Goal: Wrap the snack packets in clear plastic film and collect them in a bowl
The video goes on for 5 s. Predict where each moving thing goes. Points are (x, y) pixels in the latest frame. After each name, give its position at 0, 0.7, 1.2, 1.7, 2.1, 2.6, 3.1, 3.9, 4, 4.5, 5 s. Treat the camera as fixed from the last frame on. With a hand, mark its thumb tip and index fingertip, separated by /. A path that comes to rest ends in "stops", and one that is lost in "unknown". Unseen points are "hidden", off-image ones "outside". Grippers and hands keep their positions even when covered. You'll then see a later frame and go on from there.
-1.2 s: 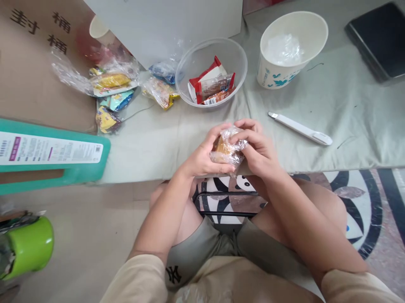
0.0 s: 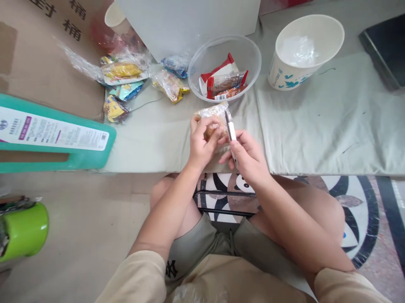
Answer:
white utility knife: (232, 135) (230, 129) (219, 148) (279, 122) (298, 119) stops
yellow and brown snack packets: (214, 124) (218, 124) (185, 122) (227, 145) (220, 141) (219, 131) (221, 130) (222, 129) (221, 131) (219, 137) (218, 138)
clear plastic film: (214, 116) (220, 118) (180, 115) (223, 140) (214, 136) (232, 130) (232, 131) (227, 143) (226, 146) (222, 153) (214, 155)
left hand: (223, 130)/(217, 124) (222, 136)/(220, 130) (169, 121)/(168, 115) (213, 138)/(189, 116) (200, 122)/(198, 118) (186, 122)/(184, 112) (197, 126)/(197, 118) (202, 134)/(205, 135) (201, 140)/(202, 144) (197, 166)/(191, 172) (176, 169)/(186, 170)
right hand: (230, 135)/(227, 139) (225, 135)/(226, 147) (218, 153)/(227, 167) (282, 132)/(277, 116) (239, 150)/(226, 140) (290, 126)/(280, 122) (274, 127)/(274, 124) (262, 156)/(251, 152) (256, 155)/(243, 155) (250, 156)/(239, 143) (229, 155)/(216, 139)

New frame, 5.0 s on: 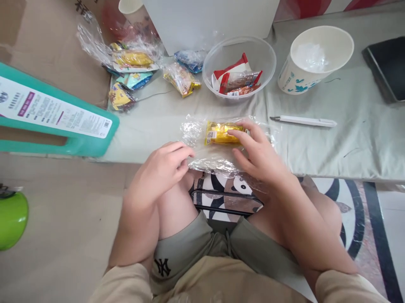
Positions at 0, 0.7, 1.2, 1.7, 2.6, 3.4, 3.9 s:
yellow and brown snack packets: (226, 134) (224, 132) (225, 137) (225, 145) (246, 2) (231, 65) (237, 63)
clear plastic film: (223, 150) (224, 148) (229, 146) (224, 139) (218, 138) (215, 135) (215, 140)
left hand: (184, 161)/(193, 163) (203, 148)/(205, 153) (202, 114)/(201, 118) (200, 103)/(215, 110) (199, 89)/(208, 116) (201, 86)/(209, 112) (199, 86)/(209, 111)
right hand: (237, 150)/(226, 134) (235, 148)/(228, 124) (233, 149)/(227, 128) (229, 155)/(226, 143) (246, 41)/outside (236, 39)/(254, 38) (235, 170)/(233, 158)

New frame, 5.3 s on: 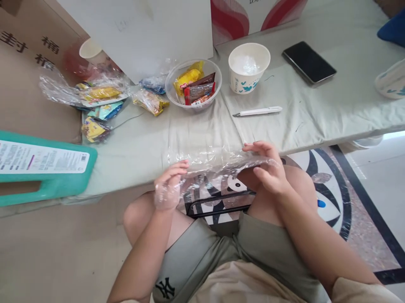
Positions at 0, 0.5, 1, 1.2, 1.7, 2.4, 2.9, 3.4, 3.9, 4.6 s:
clear plastic film: (216, 167) (209, 168) (207, 160) (206, 156) (205, 155) (194, 193) (212, 144) (201, 131) (211, 142) (213, 142)
left hand: (181, 173)/(188, 174) (172, 178)/(178, 179) (165, 163)/(167, 165) (166, 160)/(155, 150) (192, 176)/(200, 161) (164, 209)/(169, 170) (204, 134)/(208, 128) (197, 136)/(199, 138) (190, 132)/(200, 130) (208, 138)/(209, 136)
right hand: (252, 167)/(253, 147) (246, 168)/(240, 177) (246, 155)/(247, 163) (249, 153)/(256, 147) (224, 169)/(216, 165) (225, 182)/(223, 187) (212, 132)/(215, 134) (218, 133)/(213, 121) (225, 130)/(223, 134) (224, 125)/(230, 105)

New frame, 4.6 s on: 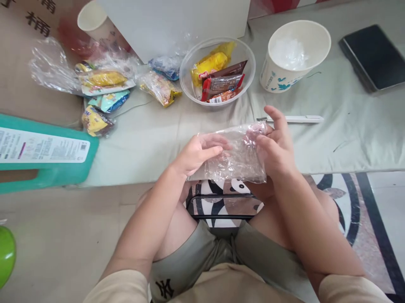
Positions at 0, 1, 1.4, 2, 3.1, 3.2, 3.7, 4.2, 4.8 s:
clear plastic film: (232, 153) (230, 137) (244, 125) (236, 127) hidden hidden (287, 51) stops
yellow patterned snack sticks: (160, 88) (160, 88) (160, 88) (160, 88) (160, 88) (160, 88) (160, 88) (160, 90) (164, 119)
clear plastic film: (156, 84) (156, 84) (156, 84) (156, 84) (156, 84) (156, 84) (156, 84) (156, 86) (165, 116)
left hand: (226, 149)/(227, 144) (211, 142)/(209, 128) (220, 141)/(221, 137) (240, 123)/(228, 127) (278, 70)/(289, 68) (284, 61)/(290, 65) (218, 118)/(220, 122) (177, 107)/(173, 96) (171, 132)/(147, 112)
right hand: (250, 136)/(261, 109) (240, 146)/(252, 124) (254, 136)/(263, 140) (272, 127)/(278, 120) (289, 118)/(284, 120) (289, 118)/(284, 121) (261, 137)/(258, 139) (242, 149)/(240, 149) (241, 150)/(241, 150)

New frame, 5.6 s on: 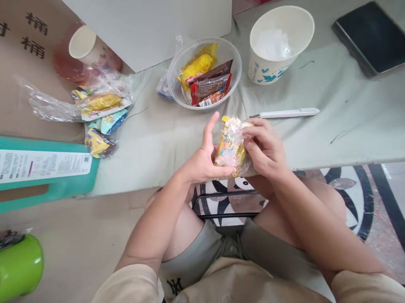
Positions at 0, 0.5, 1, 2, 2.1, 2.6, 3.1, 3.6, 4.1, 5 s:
white utility knife: (285, 114) (285, 114) (271, 124) (241, 148) (237, 147) (232, 148) (232, 151) (259, 117) (286, 115) (298, 116)
yellow patterned snack sticks: (231, 145) (223, 139) (221, 133) (221, 125) (222, 125) (212, 126) (186, 123) (187, 126) (220, 146) (218, 139)
clear plastic film: (234, 141) (226, 140) (224, 133) (225, 126) (226, 127) (219, 130) (189, 123) (190, 123) (220, 142) (232, 132)
left hand: (237, 173)/(224, 121) (227, 143)/(218, 131) (231, 155)/(217, 119) (222, 139)/(227, 141) (223, 140)/(226, 145) (210, 138)/(214, 141) (179, 134)/(182, 133) (189, 134)/(154, 118) (204, 140)/(193, 131) (192, 141)/(191, 130)
right hand: (246, 139)/(235, 136) (270, 125)/(265, 109) unknown

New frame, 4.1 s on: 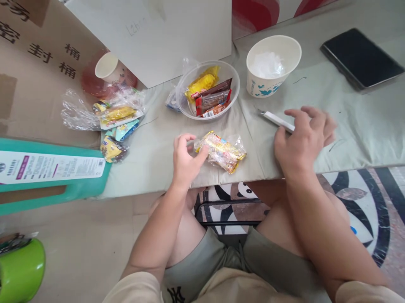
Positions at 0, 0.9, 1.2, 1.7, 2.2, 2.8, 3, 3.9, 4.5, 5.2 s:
white utility knife: (283, 124) (295, 124) stops
yellow patterned snack sticks: (221, 151) (219, 146) (218, 150) (217, 148) (216, 149) (218, 160) (218, 160) (205, 162) (213, 157) (217, 162)
clear plastic film: (221, 148) (232, 138) (220, 140) (213, 145) (207, 144) (217, 165) (222, 169) (209, 166) (221, 163) (215, 160)
left hand: (207, 146)/(197, 138) (196, 147)/(195, 138) (182, 127)/(182, 135) (184, 144)/(179, 139) (197, 164)/(195, 167) (205, 194)/(206, 195) (206, 163)/(212, 162) (190, 155)/(200, 156) (209, 173)/(209, 142) (205, 183)/(206, 139)
right hand: (280, 130)/(277, 117) (267, 146)/(263, 123) (270, 131)/(267, 128) (248, 142)/(241, 123) (251, 144)/(238, 128) (259, 171)/(246, 160) (258, 164)/(247, 150) (213, 163)/(199, 158) (242, 128)/(236, 121) (231, 166)/(219, 154)

